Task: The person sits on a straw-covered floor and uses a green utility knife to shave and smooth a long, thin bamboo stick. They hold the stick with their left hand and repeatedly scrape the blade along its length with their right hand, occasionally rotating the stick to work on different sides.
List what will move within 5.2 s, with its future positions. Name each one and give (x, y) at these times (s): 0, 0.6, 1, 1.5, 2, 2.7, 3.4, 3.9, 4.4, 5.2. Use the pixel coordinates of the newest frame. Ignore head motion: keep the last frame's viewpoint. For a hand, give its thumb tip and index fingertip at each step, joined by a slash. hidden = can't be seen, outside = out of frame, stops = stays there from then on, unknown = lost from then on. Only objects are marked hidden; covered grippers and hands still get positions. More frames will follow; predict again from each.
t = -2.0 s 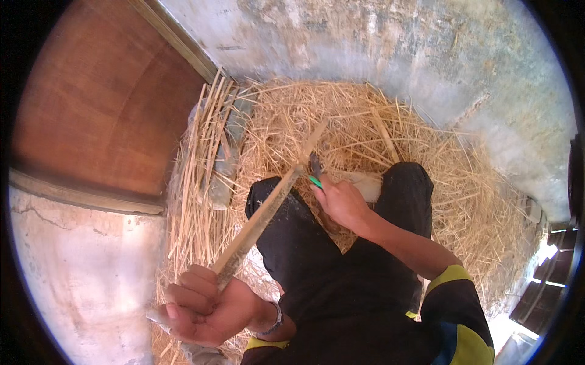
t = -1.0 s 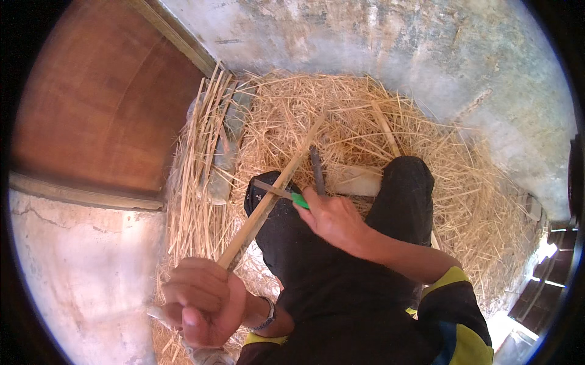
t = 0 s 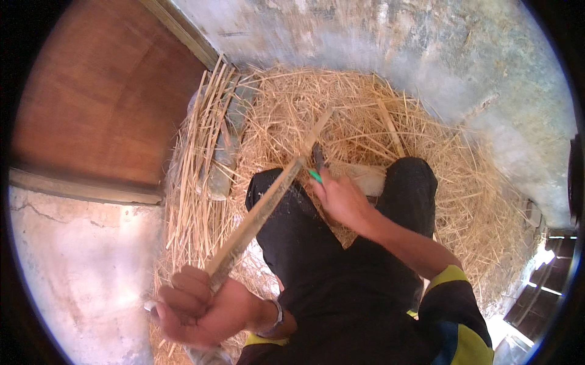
long thin bamboo stick: (267, 203) (270, 205) (271, 206) (270, 209) (281, 207) (280, 210) (273, 209) (267, 208) (281, 211) (280, 226)
green utility knife: (314, 174) (321, 178) (320, 181) (297, 218) (317, 204) (325, 194) (307, 199) (307, 194) (325, 171) (294, 220)
left hand: (155, 306)/(187, 318) (164, 315)/(194, 325) (164, 317)/(196, 326) (167, 316)/(199, 327) (175, 323)/(206, 327) (174, 328)/(209, 332) (177, 318)/(203, 320) (167, 312)/(193, 318) (203, 331)/(218, 331) (263, 351)/(240, 344)
right hand: (309, 188)/(319, 183) (316, 184)/(327, 179) (316, 186)/(326, 183) (294, 221)/(308, 213) (311, 201)/(322, 196) (315, 200)/(327, 196) (307, 197)/(319, 190) (310, 193)/(321, 182) (321, 176)/(332, 169) (311, 220)/(327, 216)

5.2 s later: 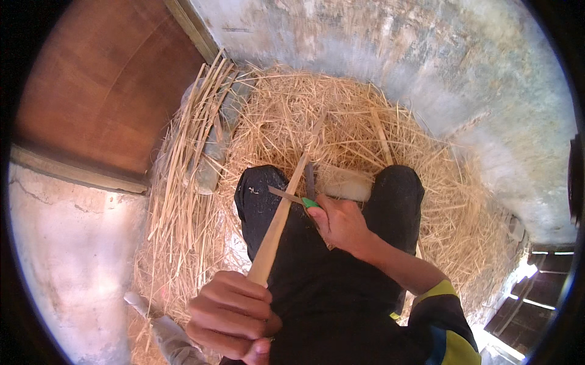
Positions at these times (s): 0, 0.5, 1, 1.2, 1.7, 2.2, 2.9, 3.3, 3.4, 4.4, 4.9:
long thin bamboo stick: (282, 214) (279, 212) (276, 212) (264, 207) (253, 186) (250, 174) (246, 166) (251, 151) (248, 147) (264, 146) (260, 148)
green utility knife: (308, 203) (306, 208) (308, 194) (321, 168) (373, 184) stops
dark machete with wooden handle: (310, 185) (310, 185) (310, 185) (310, 185) (310, 185) (322, 180) (342, 165) (353, 130) (407, 97) (375, 151) (372, 133)
left hand: (263, 341)/(233, 336) (256, 340)/(219, 336) (263, 350)/(215, 336) (233, 343)/(207, 331) (132, 286)/(160, 294) (124, 260)/(148, 275) (149, 244)/(156, 267) (116, 241)/(133, 257) (88, 200)/(113, 232) (90, 184)/(118, 218) (95, 192)/(118, 221)
right hand: (303, 216)/(318, 215) (307, 220)/(318, 216) (311, 199)/(322, 201) (318, 180)/(330, 188) (336, 178)/(342, 176) (324, 195)/(333, 200) (348, 182)/(357, 176) (358, 181)/(365, 181) (363, 187)/(369, 190) (329, 171)/(338, 176) (344, 154)/(355, 168)

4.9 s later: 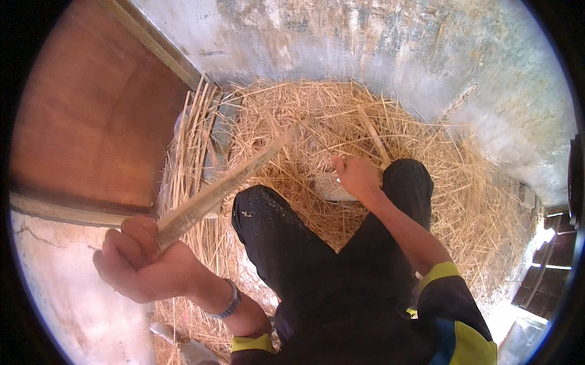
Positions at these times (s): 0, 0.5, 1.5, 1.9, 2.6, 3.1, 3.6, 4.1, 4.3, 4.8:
long thin bamboo stick: (234, 178) (227, 176) (219, 166) (217, 168) (215, 158) (216, 159) (217, 172) (239, 194) (242, 199) (255, 222)
green utility knife: (364, 187) (364, 187) (364, 187) (364, 187) (364, 187) (364, 187) (364, 187) (364, 187) (337, 174) (299, 222)
dark machete with wooden handle: (324, 148) (299, 155) (278, 137) (311, 154) (276, 140) (310, 156) (335, 144) (344, 149) stops
left hand: (99, 241)/(123, 262) (93, 237)/(100, 226) (72, 214)/(80, 207) (74, 220)/(86, 209) (72, 204)/(92, 189) (70, 210)/(90, 194) (82, 230)/(88, 216) (128, 297)/(156, 303) (147, 306)/(169, 305) (224, 358)/(215, 337)
right hand: (332, 160)/(346, 170) (311, 170)/(320, 177) (303, 188)/(306, 188) (309, 176)/(315, 180) (284, 190)/(291, 193) (308, 184)/(313, 189) (334, 165)/(339, 176) (354, 188)/(356, 175) (350, 177)/(350, 167) (297, 235)/(285, 194)

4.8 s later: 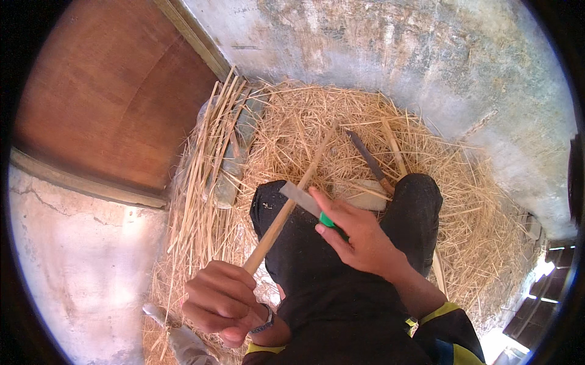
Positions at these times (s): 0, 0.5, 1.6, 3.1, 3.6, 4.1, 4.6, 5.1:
long thin bamboo stick: (286, 211) (296, 211) (292, 203) (286, 199) (284, 200) (289, 199) (280, 201) (288, 194)
green utility knife: (324, 217) (314, 232) (319, 200) (314, 203) (307, 208) (307, 214) (300, 213) (314, 201)
left hand: (237, 342)/(226, 321) (272, 343)/(240, 327) (239, 329)/(217, 322) (241, 317)/(211, 314) (243, 317)/(215, 316) (252, 320)/(218, 313) (239, 318)/(208, 312) (245, 321)/(214, 316)
right hand: (319, 230)/(314, 189) (304, 246)/(319, 238) (308, 215)/(322, 211) (312, 217)/(320, 210) (302, 232)/(312, 222) (309, 219)/(319, 212) (300, 223)/(310, 217) (306, 216)/(318, 210)

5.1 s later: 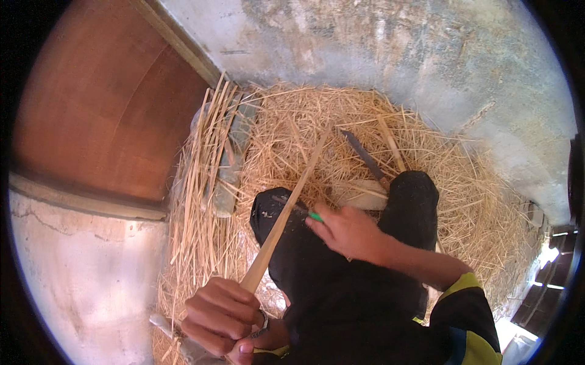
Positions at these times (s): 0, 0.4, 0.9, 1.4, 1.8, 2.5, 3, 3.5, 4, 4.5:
long thin bamboo stick: (287, 210) (289, 203) (285, 211) (283, 211) (278, 208) (278, 216) (286, 207) (285, 200) (282, 201) (297, 200)
green utility knife: (314, 216) (302, 212) (311, 213) (304, 233) (313, 203) (298, 236) (308, 201) (285, 218) (292, 204) (316, 188)
left hand: (251, 341)/(220, 334) (236, 333)/(210, 326) (239, 334)/(211, 330) (228, 329)/(207, 326) (223, 330)/(205, 325) (207, 321)/(216, 323) (176, 304)/(201, 313) (159, 287)/(190, 303) (155, 292)/(187, 301) (194, 315)/(209, 319)
right hand: (307, 226)/(320, 218) (300, 227)/(308, 220) (306, 228)/(315, 220) (302, 232)/(312, 227) (307, 217)/(316, 210) (300, 236)/(308, 227) (301, 215)/(309, 207) (288, 218)/(297, 211) (296, 209)/(305, 202) (311, 198)/(320, 193)

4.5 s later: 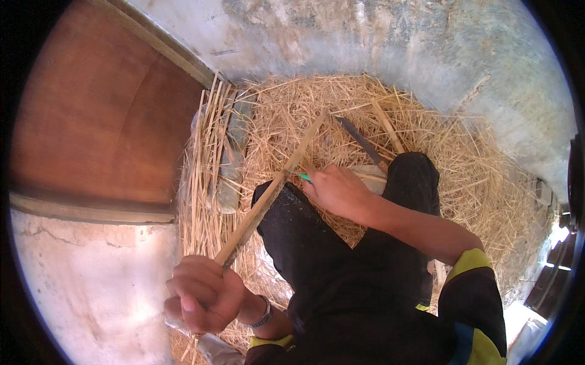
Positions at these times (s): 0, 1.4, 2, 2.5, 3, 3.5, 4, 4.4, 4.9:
long thin bamboo stick: (273, 190) (262, 188) (263, 191) (265, 193) (263, 198) (274, 208) (273, 203) (263, 199) (266, 199)
green utility knife: (304, 177) (288, 205) (296, 195) (291, 195) (311, 169) (304, 225) (287, 218) (286, 216) (293, 191)
left hand: (181, 301)/(199, 307) (177, 291)/(192, 299) (187, 300)/(196, 304) (196, 307)/(197, 308) (201, 305)/(206, 307) (262, 325)/(219, 322) (248, 319)/(213, 314) (222, 314)/(196, 310) (185, 301)/(203, 308)
right hand: (300, 188)/(310, 182) (282, 213)/(292, 206) (291, 202)/(302, 198) (297, 195)/(304, 189) (310, 178)/(320, 178) (306, 226)/(316, 216) (289, 226)/(299, 217) (294, 212)/(302, 204) (292, 202)/(302, 196)

